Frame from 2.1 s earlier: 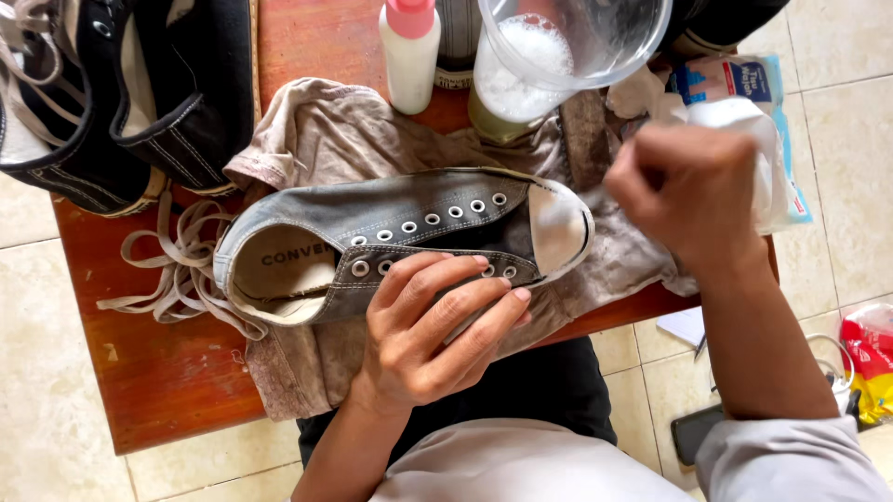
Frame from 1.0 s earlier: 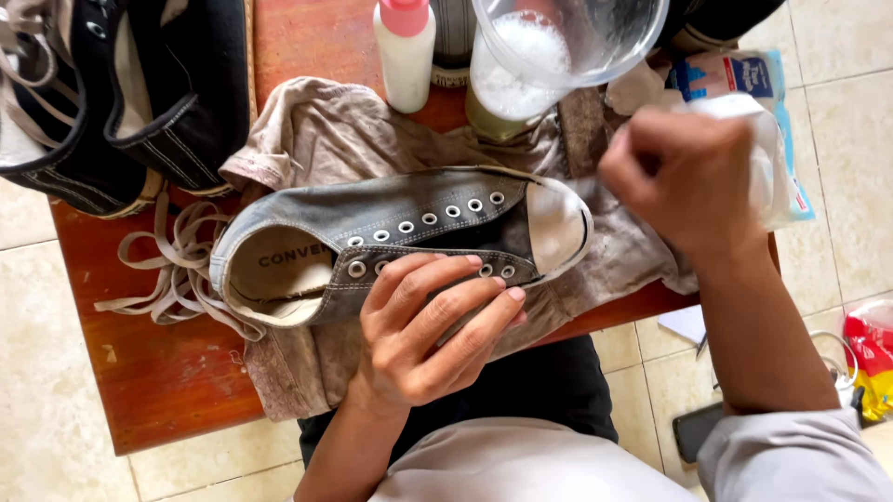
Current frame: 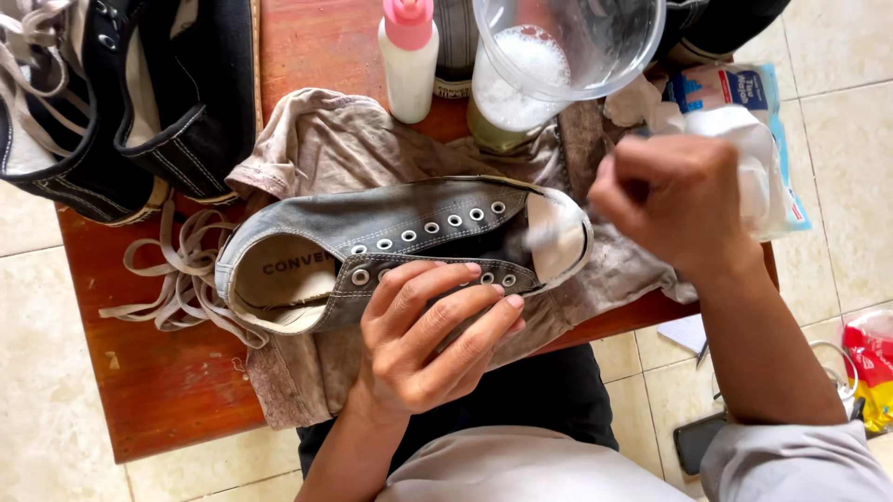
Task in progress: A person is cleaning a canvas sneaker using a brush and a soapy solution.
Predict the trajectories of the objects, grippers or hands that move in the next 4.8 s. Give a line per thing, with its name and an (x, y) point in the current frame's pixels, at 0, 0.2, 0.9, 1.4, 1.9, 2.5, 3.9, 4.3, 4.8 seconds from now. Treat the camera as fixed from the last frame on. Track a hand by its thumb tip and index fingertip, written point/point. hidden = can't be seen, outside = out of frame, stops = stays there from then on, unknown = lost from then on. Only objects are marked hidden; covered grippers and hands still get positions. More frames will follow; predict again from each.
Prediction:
clear plastic toothbrush: (593, 213) (606, 194) (615, 261) (611, 264) (612, 260) (644, 225) (614, 199) stops
left hand: (507, 312)/(516, 305) (504, 312)/(516, 304) (515, 309)/(516, 300) (517, 308)/(520, 302) (521, 313)/(520, 303) (516, 313)/(519, 304) (506, 314)/(517, 303) (507, 298)/(515, 283) (510, 292)/(512, 278)
right hand: (614, 164)/(638, 208) (627, 155)/(638, 196) (636, 209)/(676, 253) (639, 213)/(668, 261) (640, 211)/(671, 263) (668, 186)/(695, 228) (643, 158)/(674, 201) (642, 157)/(680, 195) (646, 160)/(684, 196)

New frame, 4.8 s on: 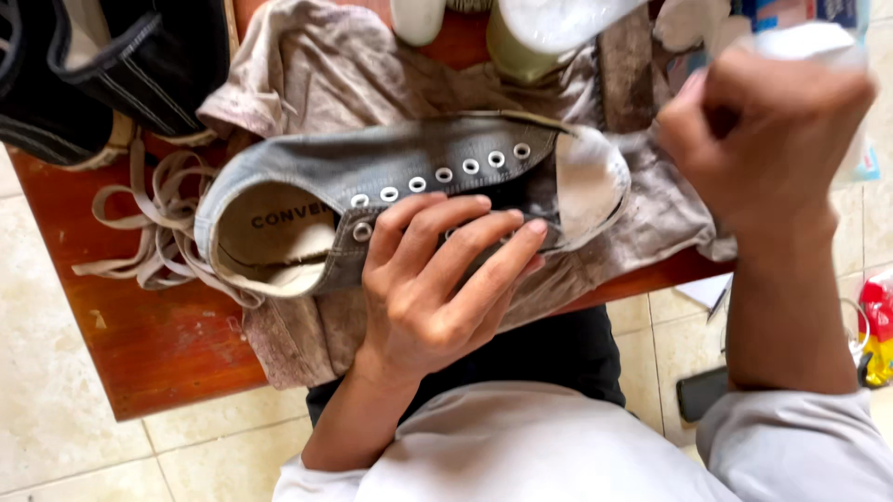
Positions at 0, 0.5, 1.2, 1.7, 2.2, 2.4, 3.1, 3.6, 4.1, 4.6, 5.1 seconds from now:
grey Converse low-top sneaker: (414, 202) (417, 205) (419, 206) (423, 202) (438, 202) (448, 197) (386, 284) (328, 288) stops
clear plastic toothbrush: (661, 137) (664, 157) (681, 142) (670, 144) (641, 172) (664, 191) (652, 207) (574, 205) (549, 228) (506, 181) (544, 164)
left hand: (536, 248)/(539, 231) (535, 250)/(539, 233) (534, 262)/(536, 244) (533, 256)/(534, 240) (535, 244)/(539, 224) (527, 265)/(502, 217) (368, 355)/(406, 396) (409, 443)/(325, 387) (366, 304)/(354, 267) (442, 315)/(381, 216) (449, 322)/(377, 220)
right hand: (699, 88)/(743, 132) (706, 125)/(720, 171) (728, 93)/(728, 142) (708, 96)/(722, 146) (681, 122)/(701, 170) (681, 137)/(709, 199) (586, 234)/(617, 179) (535, 245)/(556, 178) (544, 230)/(542, 212) (538, 162)/(492, 173) (562, 137)/(530, 159)

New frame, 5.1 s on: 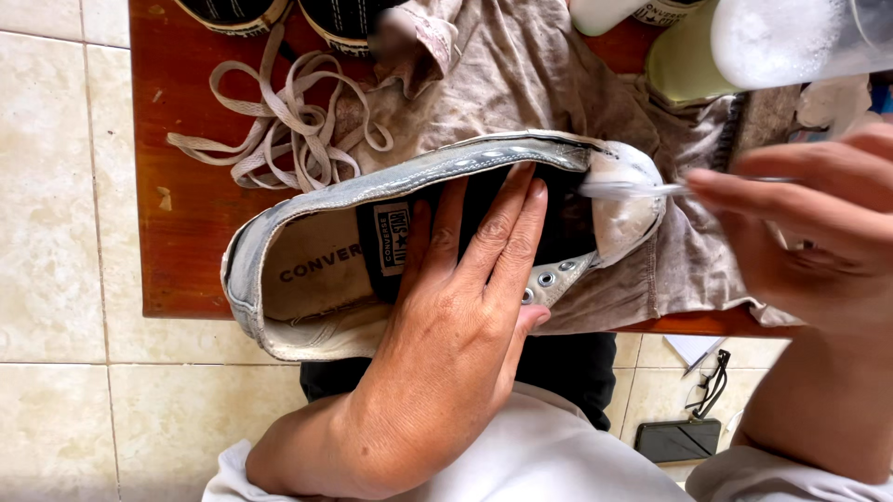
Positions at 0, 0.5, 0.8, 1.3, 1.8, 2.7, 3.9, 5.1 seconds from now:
grey Converse low-top sneaker: (444, 243) (450, 242) (447, 243) (448, 242) (447, 242) (449, 242) (465, 232) (460, 234)
clear plastic toothbrush: (695, 188) (672, 165) (675, 162) (661, 176) (681, 196) (697, 189) (703, 239) (686, 242)
left hand: (547, 311)/(542, 189) (547, 306)/(544, 187) (548, 305)/(544, 187) (546, 305)/(543, 188) (547, 306)/(545, 191) (547, 310)/(546, 192) (504, 292)/(476, 200) (531, 225)/(526, 248)
right hand: (720, 169)/(691, 179) (697, 151)/(656, 162) (683, 150)/(656, 162) (683, 160)/(646, 170) (712, 198)/(675, 199) (739, 192)/(690, 182) (696, 238)/(686, 224) (682, 241)/(672, 228)

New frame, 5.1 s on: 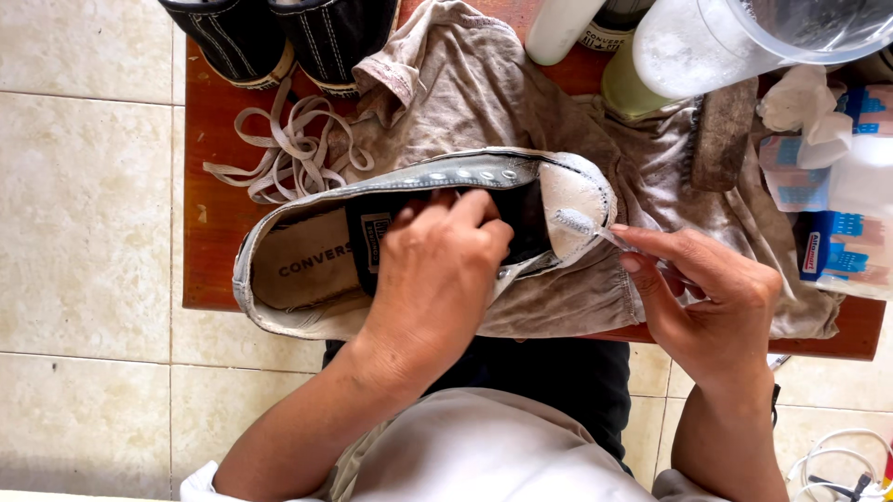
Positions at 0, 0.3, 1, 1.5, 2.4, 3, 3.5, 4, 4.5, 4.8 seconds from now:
grey Converse low-top sneaker: (426, 243) (426, 236) (402, 235) (394, 237) (386, 236) (390, 235) (391, 233) (393, 236) (395, 229) (407, 229)
clear plastic toothbrush: (632, 247) (626, 245) (590, 269) (570, 254) (576, 251) (575, 244) (567, 246) (591, 277) (635, 265) (819, 225)
left hand: (489, 235)/(485, 255) (503, 228)/(504, 242) (501, 241)/(508, 244) (508, 237)/(506, 239) (489, 237)/(500, 235) (494, 249)/(511, 245) (496, 238)/(505, 236) (474, 246)/(507, 235) (487, 241)/(508, 231) (495, 230)/(513, 225)
right hand: (632, 247)/(615, 233) (624, 247)/(615, 234) (591, 277)/(584, 261) (567, 230)/(561, 244) (578, 266)/(569, 251) (567, 231)/(572, 239) (564, 239)/(558, 234) (600, 301)/(587, 278) (656, 296)/(628, 251) (826, 230)/(866, 216)

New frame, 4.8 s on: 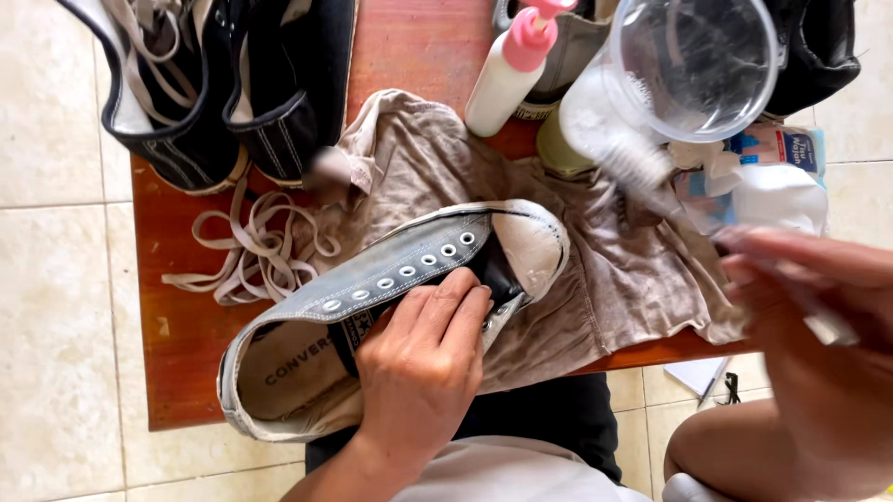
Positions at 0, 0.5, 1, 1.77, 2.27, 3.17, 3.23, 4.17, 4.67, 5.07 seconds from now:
grey Converse low-top sneaker: (393, 318) (426, 315) (426, 315) (426, 315) (398, 324) (388, 321) stops
clear plastic toothbrush: (733, 251) (837, 120) (822, 97) (834, 131) (765, 163) (576, 328) (571, 329) (552, 287) (569, 311) (582, 280)
left hand: (471, 299)/(485, 290) (636, 269)/(648, 203) (619, 216)/(660, 145) (594, 260)/(624, 202) (437, 354)/(480, 328) (435, 325)/(455, 304) (437, 323)/(458, 308) (453, 323)/(462, 306) (447, 319)/(462, 303) (451, 315)/(462, 301)
right hand: (738, 254)/(764, 241) (782, 134)/(881, 39) (753, 77)/(761, 74) (892, 134)/(860, 134) (802, 246)/(790, 219) (595, 331)/(589, 326) (585, 333)/(575, 327) (555, 287)/(546, 290) (580, 315)/(569, 310) (605, 269)/(578, 277)

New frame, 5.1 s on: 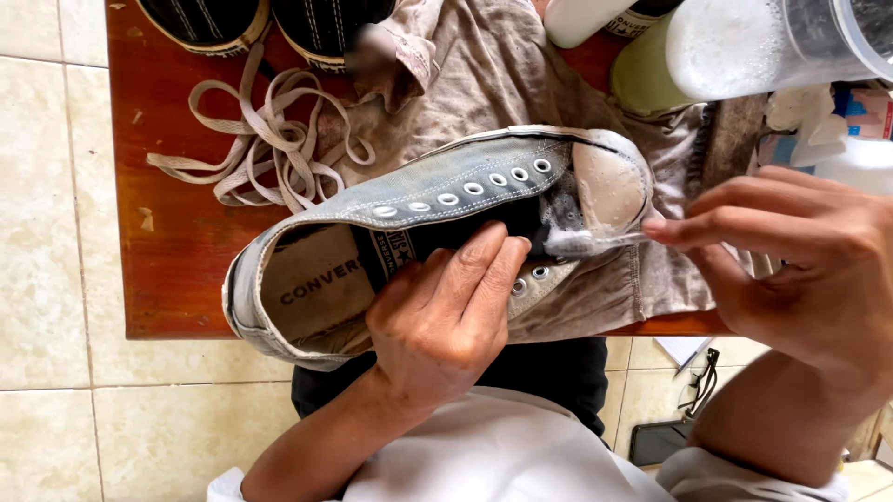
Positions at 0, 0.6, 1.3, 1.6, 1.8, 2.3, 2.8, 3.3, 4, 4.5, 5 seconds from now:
grey Converse low-top sneaker: (438, 245) (432, 245) (434, 243) (441, 246) (448, 246) (487, 255) (498, 261) (520, 266) (547, 270) (546, 263) (543, 249)
clear plastic toothbrush: (653, 237) (642, 215) (613, 252) (629, 244) (632, 248) (615, 265) (612, 273) (618, 271) (629, 280) (617, 277) (615, 278)
left hand: (507, 256)/(519, 241) (507, 258)/(521, 241) (502, 263)/(520, 242) (504, 245)/(482, 225) (499, 230)/(469, 190) (503, 240)/(505, 212) (516, 259)/(491, 211) (510, 272)/(484, 243) (542, 329)/(501, 309) (530, 317)/(481, 301) (491, 259)/(463, 249)
right hand: (683, 229)/(653, 233) (681, 215)/(637, 215) (638, 238)/(614, 253) (640, 241)/(617, 240) (632, 252)/(624, 251) (607, 282)/(603, 279) (622, 281)/(612, 269) (623, 281)/(616, 264) (619, 303)/(622, 299) (606, 296)/(613, 301) (611, 291)/(621, 299)

